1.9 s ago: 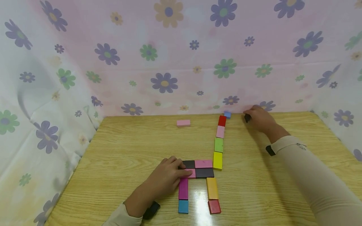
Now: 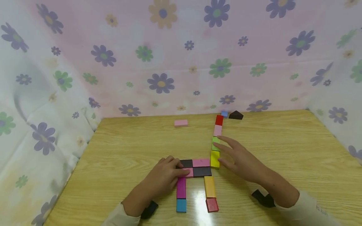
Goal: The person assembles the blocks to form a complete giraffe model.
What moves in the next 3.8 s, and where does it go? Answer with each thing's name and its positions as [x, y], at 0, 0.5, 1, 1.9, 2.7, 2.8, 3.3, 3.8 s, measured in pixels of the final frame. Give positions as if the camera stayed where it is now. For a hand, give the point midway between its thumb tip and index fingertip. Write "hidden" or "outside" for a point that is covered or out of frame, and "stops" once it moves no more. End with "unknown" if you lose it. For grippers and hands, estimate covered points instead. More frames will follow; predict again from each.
light pink rectangular block: [181, 123] [181, 123] [181, 123] [185, 122] [181, 130] [179, 133] [169, 150] [168, 167]
left hand: [189, 173] [188, 173] [189, 164] [188, 125] [185, 130] [184, 133] [173, 150] [169, 168]
right hand: [220, 152] [208, 181] stops

